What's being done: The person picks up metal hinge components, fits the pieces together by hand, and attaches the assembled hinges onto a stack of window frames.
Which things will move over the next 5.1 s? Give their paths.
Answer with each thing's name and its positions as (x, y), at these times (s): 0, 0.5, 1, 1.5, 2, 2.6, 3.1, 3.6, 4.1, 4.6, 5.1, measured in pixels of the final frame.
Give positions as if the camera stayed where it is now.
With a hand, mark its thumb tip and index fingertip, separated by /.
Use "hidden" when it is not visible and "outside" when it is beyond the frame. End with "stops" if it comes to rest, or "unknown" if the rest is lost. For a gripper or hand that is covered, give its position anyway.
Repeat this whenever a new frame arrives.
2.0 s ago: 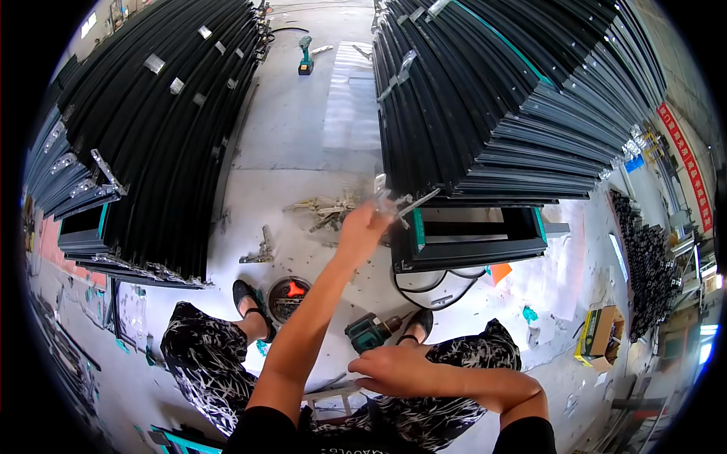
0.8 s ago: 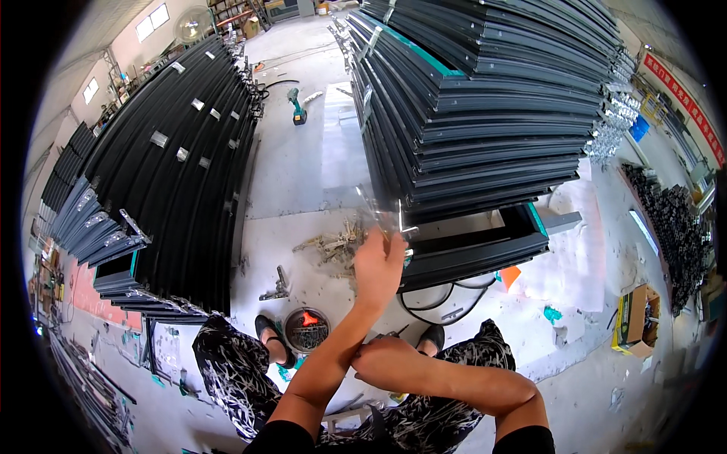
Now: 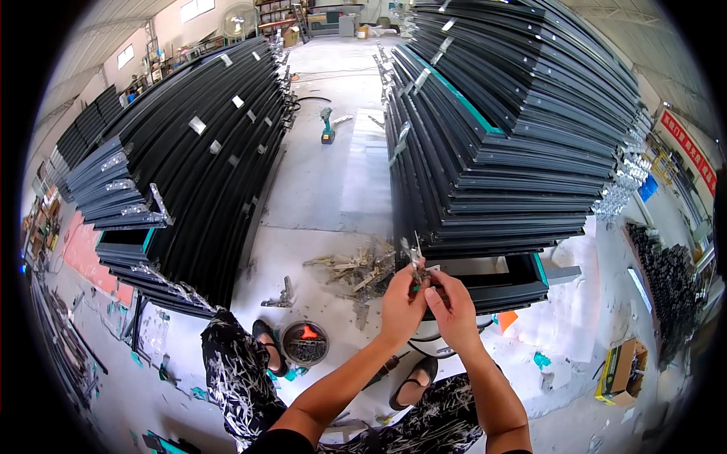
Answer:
silver metal hinge: (417, 266) (422, 271) (393, 280) (378, 292) (386, 285) (395, 284) (379, 287) (374, 284) (380, 283) (391, 281) (397, 271)
left hand: (425, 285)/(419, 262) (389, 310)/(405, 273) (361, 298)/(371, 265) (364, 302)/(364, 273) (356, 303)/(361, 270) (344, 311)/(348, 277) (323, 312)/(329, 281) (321, 309)/(326, 280) (306, 283)/(307, 269) (334, 276)/(349, 271) (306, 260)/(318, 261)
right hand: (430, 292)/(434, 274) (402, 286)/(400, 275) (360, 296)/(369, 270) (358, 311)/(360, 295) (357, 293)/(364, 272) (351, 295)/(357, 271) (331, 297)/(335, 277) (325, 291)/(328, 278) (345, 282)/(347, 270) (361, 278)/(359, 267) (372, 282)/(376, 265)

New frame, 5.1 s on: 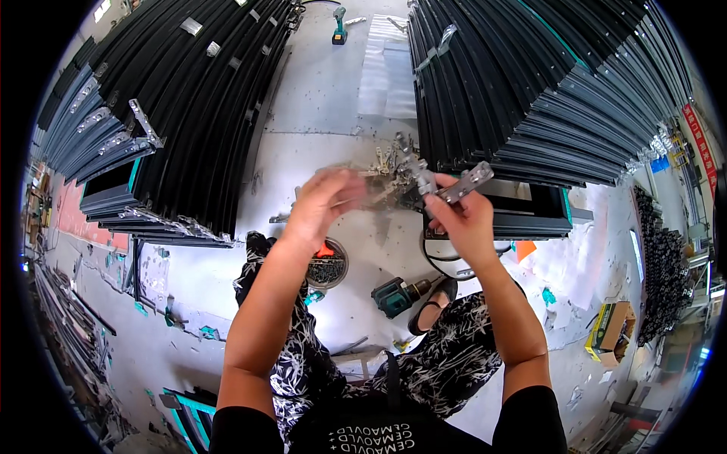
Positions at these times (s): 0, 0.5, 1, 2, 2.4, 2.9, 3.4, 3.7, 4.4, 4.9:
silver metal hinge: (434, 185) (435, 200) (371, 240) (290, 206) stops
silver metal hinge: hidden hidden hidden (401, 201) (376, 201) (415, 198) (442, 231) (472, 213) hidden hidden
left hand: (347, 172)/(358, 173) (310, 183)/(315, 181) (403, 257)/(381, 223) (397, 201)/(389, 199) (367, 197)/(362, 198) (406, 209)/(405, 199) (422, 162)/(440, 178) (413, 151)/(436, 157) unknown
right hand: (431, 201)/(432, 181) (436, 218)/(435, 203) (386, 263)/(386, 246) (428, 310)/(416, 288) (449, 296)/(440, 274) (447, 184)/(439, 184) (473, 220)/(458, 217) (508, 194)/(498, 195) (503, 190)/(478, 191) (462, 193)/(435, 202)

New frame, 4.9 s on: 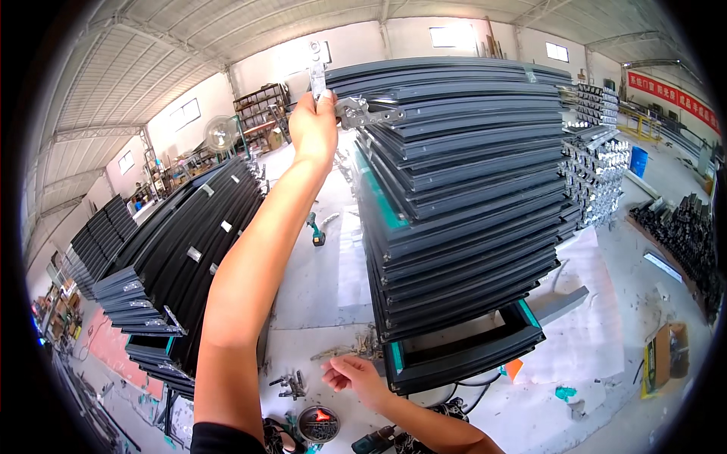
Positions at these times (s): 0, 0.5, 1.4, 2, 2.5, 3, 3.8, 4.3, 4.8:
silver metal hinge: (346, 107) (342, 105) (378, 110) hidden hidden hidden (387, 101) stops
silver metal hinge: hidden hidden hidden (354, 373) (373, 391) (356, 371) (319, 289) (351, 146) (356, 149)
left hand: (327, 92)/(331, 101) (323, 93)/(325, 103) (351, 80)/(367, 88) (346, 376)/(345, 377) (362, 400)/(358, 402) (334, 386)/(334, 390) (309, 300)/(312, 301) (343, 149)/(329, 155) (347, 150)/(341, 157)
right hand: (335, 360)/(324, 368) (337, 361)/(326, 370) (324, 375)/(317, 383) outside (364, 449)/(362, 443) (373, 378)/(383, 347) (369, 339)/(360, 336) (336, 361)/(332, 364) (336, 366)/(332, 368)

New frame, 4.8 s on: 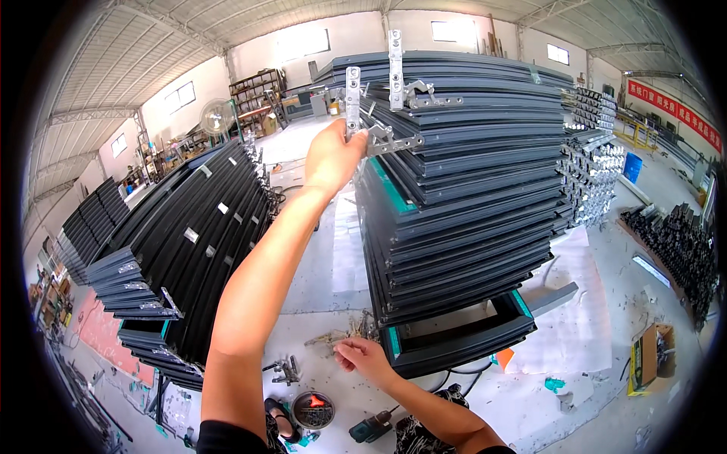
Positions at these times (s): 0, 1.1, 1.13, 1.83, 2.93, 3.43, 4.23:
silver metal hinge: (371, 133) (423, 122) (423, 123) hidden hidden hidden (418, 126)
silver metal hinge: hidden hidden hidden (361, 357) (322, 343) (324, 340) (334, 324)
left hand: (363, 133)/(355, 139) (418, 125)/(405, 128) (419, 127)/(407, 130) (356, 364)/(354, 367) (296, 341)/(304, 350) (296, 351)/(311, 357) (326, 354)/(319, 329)
right hand: (340, 348)/(335, 350) (323, 361)/(322, 364) (322, 363)/(322, 365) (375, 445)/(368, 438) (365, 355)/(370, 340) (344, 338)/(343, 348) (348, 328)/(338, 340)

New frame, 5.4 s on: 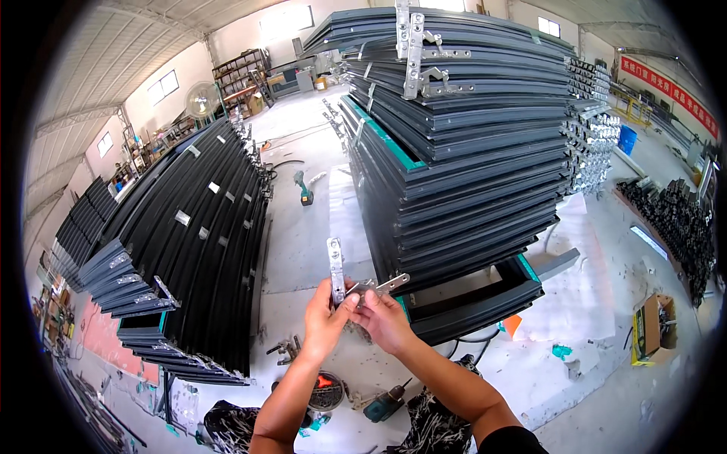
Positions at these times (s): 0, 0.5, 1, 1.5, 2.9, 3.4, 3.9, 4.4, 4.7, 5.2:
silver metal hinge: (357, 284) (402, 108) (401, 115) (403, 114) (383, 106) (422, 121) stops
small metal-frame stool: outside outside outside outside outside outside outside outside outside (376, 452)
left hand: (354, 294)/(347, 283) (386, 121)/(375, 111) (384, 115)/(377, 114) (390, 112)/(385, 111) (369, 91)/(372, 102) (409, 123)/(406, 128) (349, 213)/(360, 214) outside outside (439, 453)/outside
right hand: (371, 291)/(357, 291) (354, 313)/(347, 310) (361, 323)/(354, 322) (364, 324)/(357, 326) (366, 349)/(364, 346) (354, 383)/(354, 377) (364, 396)/(368, 391) (395, 351)/(397, 346) (401, 381)/(404, 376) (411, 412)/(390, 405)

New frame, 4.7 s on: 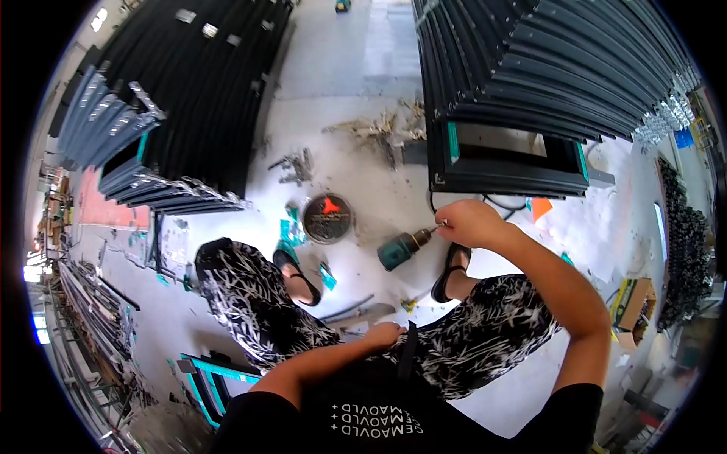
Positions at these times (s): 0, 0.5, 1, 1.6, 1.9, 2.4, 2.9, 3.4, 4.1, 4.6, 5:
silver metal hinge: hidden hidden hidden hidden (371, 243) (374, 242) (381, 216) (452, 223) outside outside outside
small metal-frame stool: (363, 319) (379, 316) (411, 298) (400, 297) (395, 296) (395, 296) (395, 296) hidden hidden hidden hidden
left hand: (405, 333)/(396, 338) (440, 328)/(435, 336) (464, 283)/(456, 291) (421, 292)/(410, 290) (301, 179)/(294, 172) (306, 186)/(301, 181) (353, 167)/(356, 171) (410, 191)/(395, 164) outside outside outside
right hand: (440, 231)/(443, 225) (427, 268)/(404, 254) (428, 250)/(414, 236) (404, 221)/(400, 218) (391, 240)/(392, 241) (395, 241)/(394, 238) (426, 223)/(421, 214) (480, 188)/(465, 202) (485, 147)/(477, 152) (478, 174)/(473, 171) (493, 179)/(489, 173)

